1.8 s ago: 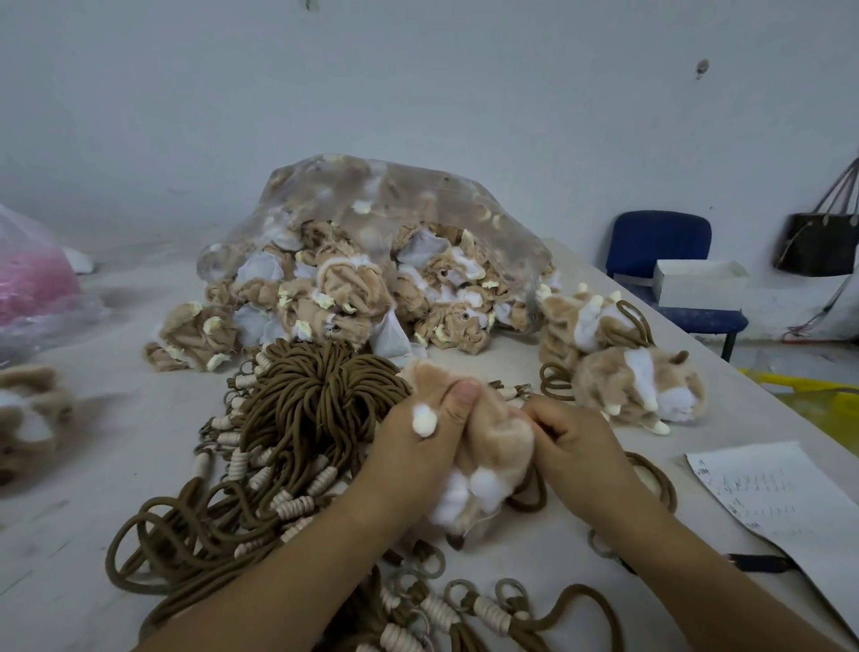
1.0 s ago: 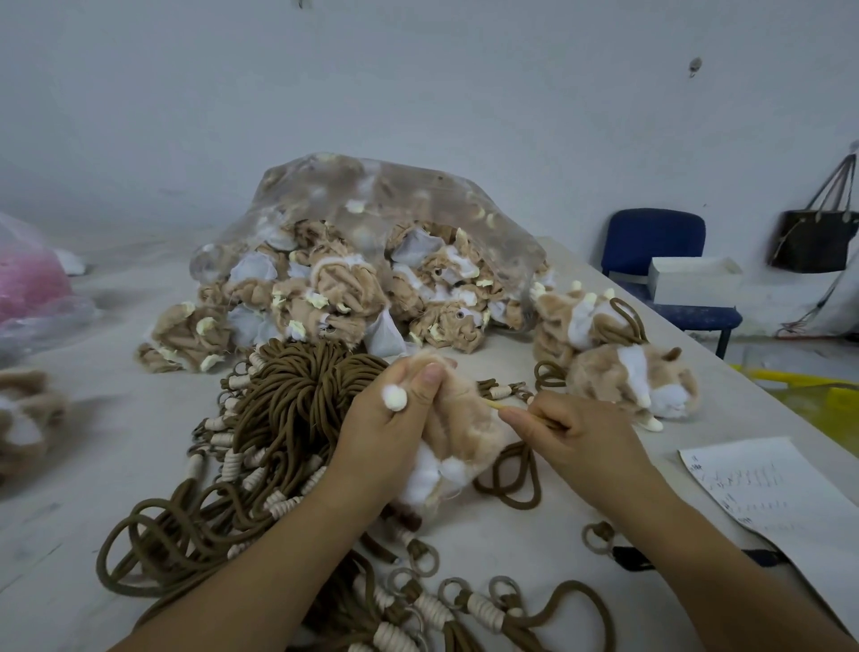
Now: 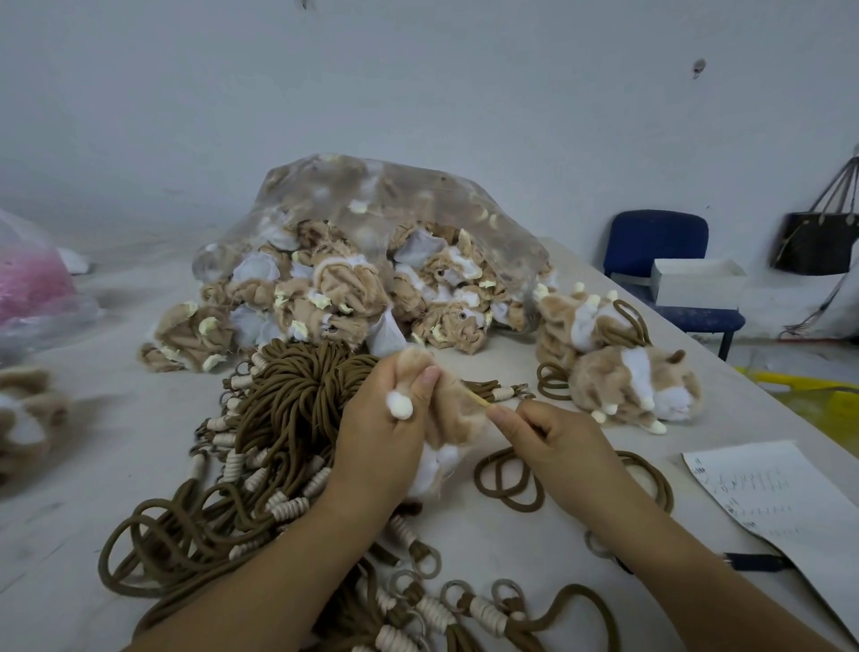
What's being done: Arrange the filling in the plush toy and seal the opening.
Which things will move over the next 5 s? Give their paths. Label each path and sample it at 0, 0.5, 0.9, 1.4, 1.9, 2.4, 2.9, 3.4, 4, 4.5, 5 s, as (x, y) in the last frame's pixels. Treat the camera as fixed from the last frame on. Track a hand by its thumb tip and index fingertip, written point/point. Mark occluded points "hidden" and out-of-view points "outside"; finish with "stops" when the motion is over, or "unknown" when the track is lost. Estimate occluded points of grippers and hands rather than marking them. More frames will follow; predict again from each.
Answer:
tan and white plush toy: (440, 417) (456, 428) (449, 437) (458, 442) (449, 443) (455, 445) (454, 442) (444, 451) (450, 447) (443, 448) (451, 447)
left hand: (431, 368)/(435, 374) (461, 387)/(463, 390) (436, 366)/(445, 392) (447, 377)/(464, 390) (422, 362)/(447, 375) (430, 374)/(446, 402) (430, 367)/(437, 409) (406, 357)/(427, 359) (417, 352)/(448, 351) (405, 350)/(443, 355) (410, 353)/(451, 349)

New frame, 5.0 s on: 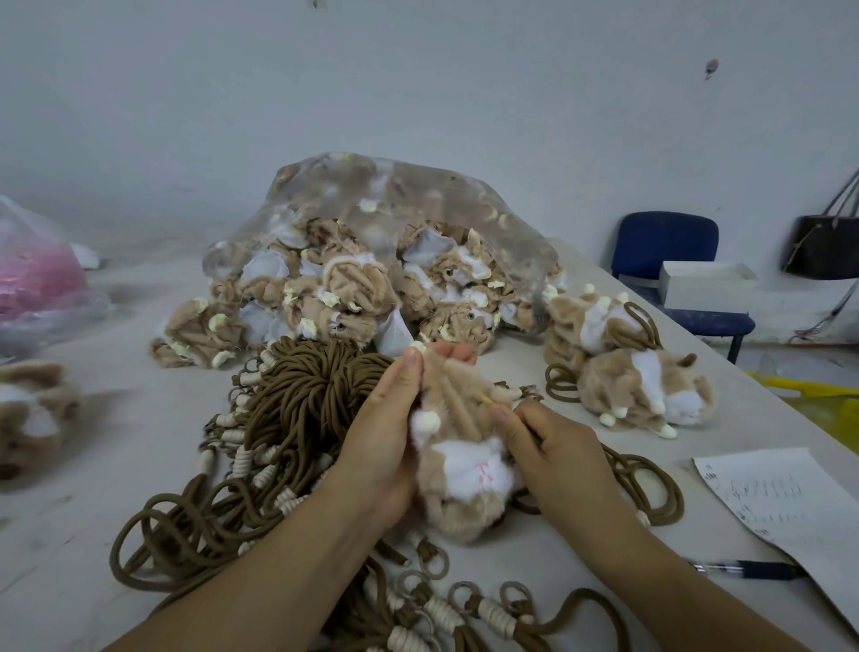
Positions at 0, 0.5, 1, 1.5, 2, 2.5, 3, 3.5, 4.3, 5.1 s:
tan and white plush toy: (460, 446) (458, 441) (458, 444) (457, 443) (473, 449) (473, 454) (453, 429) (483, 453) (475, 439) (483, 449)
wooden stick: (489, 401) (502, 393) (500, 396) (503, 397) (508, 397) (506, 396) (530, 395) (690, 513) stops
left hand: (420, 351)/(461, 348) (438, 357)/(451, 349) (427, 350)/(455, 354) (409, 344)/(443, 340) (442, 359)/(471, 353) (460, 374)/(474, 354) (422, 355)/(440, 339) (475, 391)/(491, 388) (459, 382)/(467, 376) (472, 407)/(478, 399)
right hand: (499, 417)/(519, 452) (510, 400)/(528, 431) (511, 400)/(530, 428) (503, 399)/(533, 433) (511, 411)/(524, 443) (511, 410)/(526, 436) (567, 385)/(584, 445) (517, 391)/(504, 374) (497, 397)/(497, 399) (492, 402)/(501, 397)

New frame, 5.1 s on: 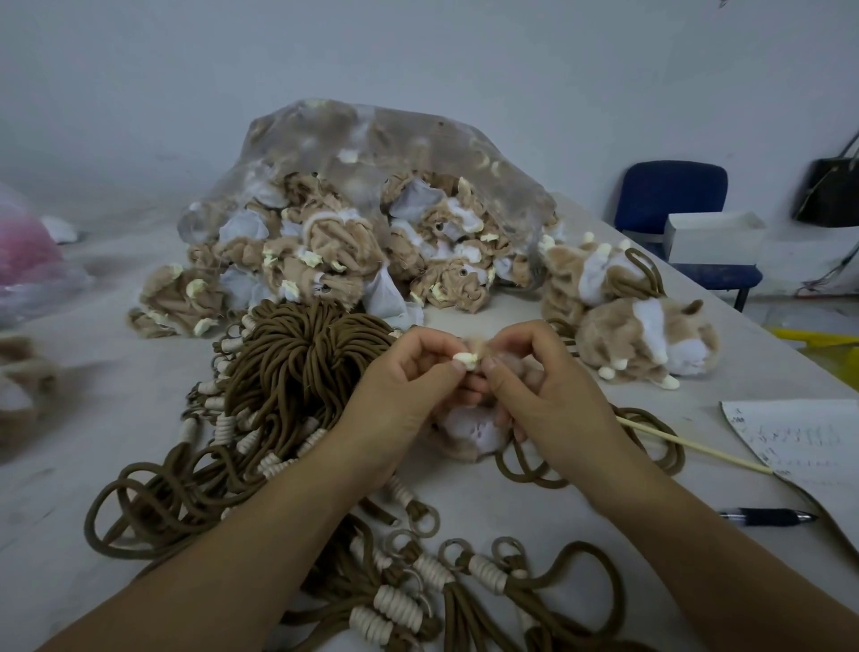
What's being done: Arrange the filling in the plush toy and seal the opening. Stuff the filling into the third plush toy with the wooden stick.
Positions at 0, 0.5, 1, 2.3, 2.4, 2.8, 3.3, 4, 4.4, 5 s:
tan and white plush toy: (472, 406) (471, 406) (471, 408) (473, 403) (473, 403) (478, 400) (423, 332) (93, 370) stops
tan plush toy with white lining: (344, 247) (344, 247) (344, 247) (344, 247) (344, 247) (344, 247) (344, 247) (344, 247) (337, 241) (371, 180)
left hand: (461, 363)/(467, 354) (461, 365)/(459, 354) (463, 354)/(464, 353) (460, 362)/(458, 350) (460, 360)/(458, 349) (478, 363)/(462, 332) (382, 321)/(405, 312) (399, 327)/(418, 320) (407, 285)/(406, 277) (389, 223)/(402, 241)
right hand: (481, 357)/(490, 351) (477, 368)/(490, 372) (479, 364)/(489, 366) (489, 355)/(496, 363) (492, 353)/(499, 363) (494, 359)/(492, 349) (510, 375)/(508, 384) (508, 376)/(509, 395) (505, 376)/(508, 398) (507, 371)/(501, 395)

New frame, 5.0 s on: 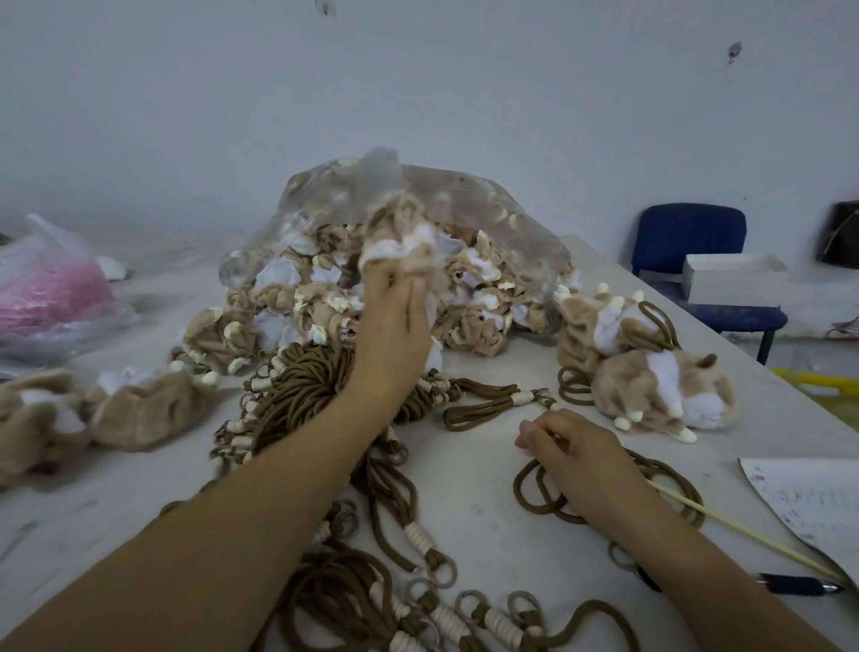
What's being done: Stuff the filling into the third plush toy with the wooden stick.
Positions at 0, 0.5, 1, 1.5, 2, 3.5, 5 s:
tan plush toy with white lining: (399, 242) (509, 386) (476, 417) (496, 399) (487, 401) (487, 403) (490, 415)
left hand: (414, 280)/(425, 294) (487, 380)/(475, 394) (438, 376)/(460, 393) (458, 405)/(477, 372) (476, 408)/(471, 413) (487, 419)/(480, 400) (481, 413)/(487, 419)
right hand: (523, 420)/(518, 444) (509, 374)/(509, 391) (513, 400)/(513, 445) (508, 407)/(521, 408) (488, 411)/(498, 412) (530, 386)/(528, 370) (490, 408)/(511, 428)

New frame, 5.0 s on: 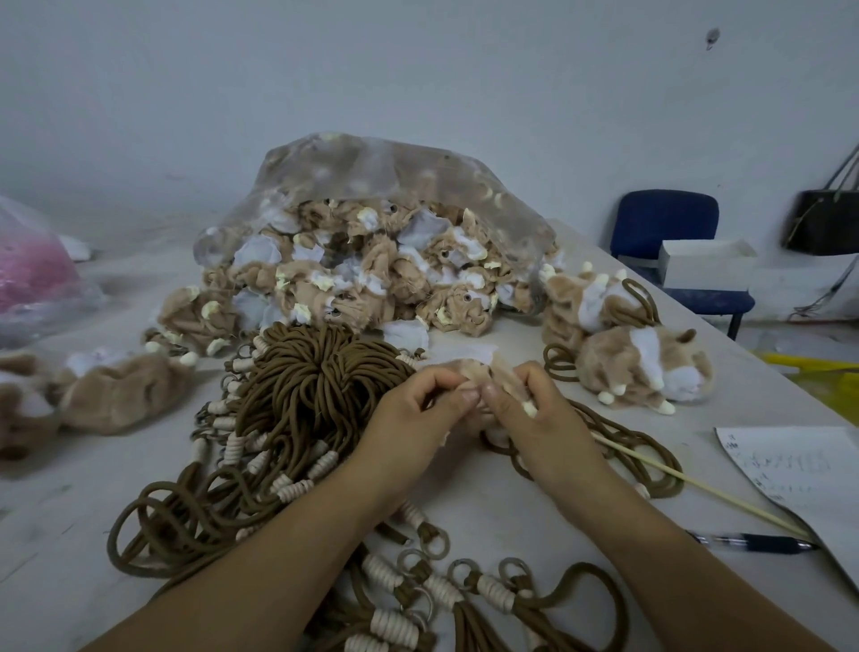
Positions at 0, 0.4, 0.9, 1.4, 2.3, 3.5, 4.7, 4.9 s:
tan plush toy with white lining: (481, 390) (476, 403) (475, 424) (465, 382) (472, 392) (478, 431) (461, 405) (459, 404)
left hand: (472, 388)/(478, 393) (475, 389)/(466, 383) (462, 405)/(452, 407) (455, 375)/(443, 389) (470, 387)/(470, 372) (490, 404)/(491, 404) (457, 384)/(475, 389) (453, 400)/(476, 396)
right hand: (481, 383)/(501, 402) (488, 390)/(507, 407) (476, 396)/(480, 390) (463, 395)/(470, 382) (491, 394)/(496, 385) (498, 396)/(517, 397) (493, 393)/(505, 391) (490, 383)/(496, 388)

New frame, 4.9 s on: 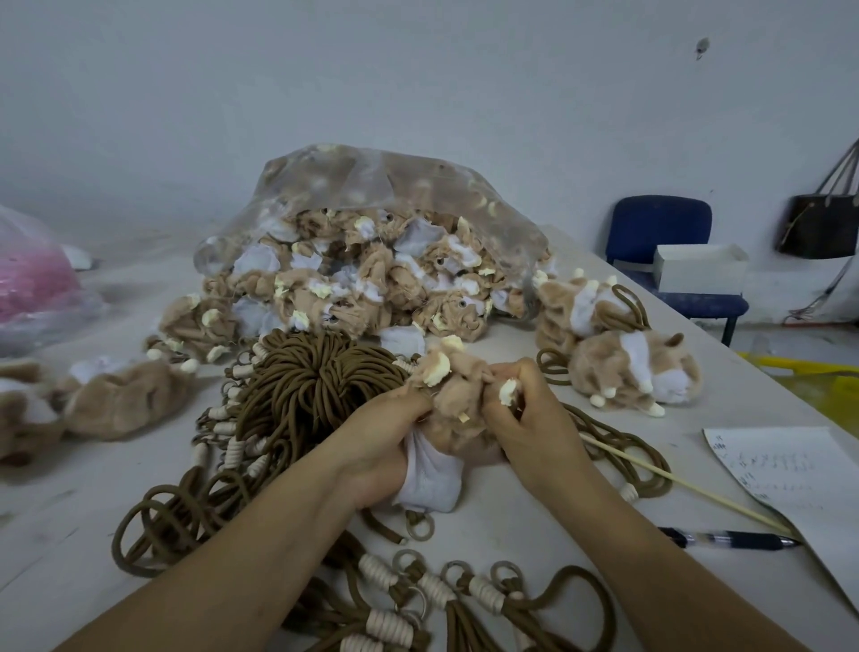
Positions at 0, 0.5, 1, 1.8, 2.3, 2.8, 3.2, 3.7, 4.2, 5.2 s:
tan plush toy with white lining: (454, 407) (448, 400) (439, 397) (448, 402) (454, 401) (449, 413) (462, 398) (465, 430) (454, 410) (455, 414)
bunch of brown cord lanyards: (525, 609) (525, 609) (525, 609) (525, 609) (525, 609) (525, 609) (525, 609) (525, 609) (525, 609) (517, 634)
left hand: (448, 404)/(470, 400) (441, 370)/(470, 372) (443, 370)/(464, 367) (466, 403)/(459, 395) (461, 415)/(454, 381) (464, 409)/(462, 404) (432, 412)/(422, 405) (481, 442)/(500, 365) (471, 412)/(460, 409) (469, 417)/(459, 410)
right hand: (483, 387)/(489, 392) (486, 384)/(490, 362) (460, 401)/(477, 416) (456, 400)/(480, 436) (444, 410)/(466, 412) (438, 414)/(449, 438) (500, 391)/(520, 426) (456, 410)/(452, 393) (526, 380)/(539, 416) (438, 487)/(475, 475)

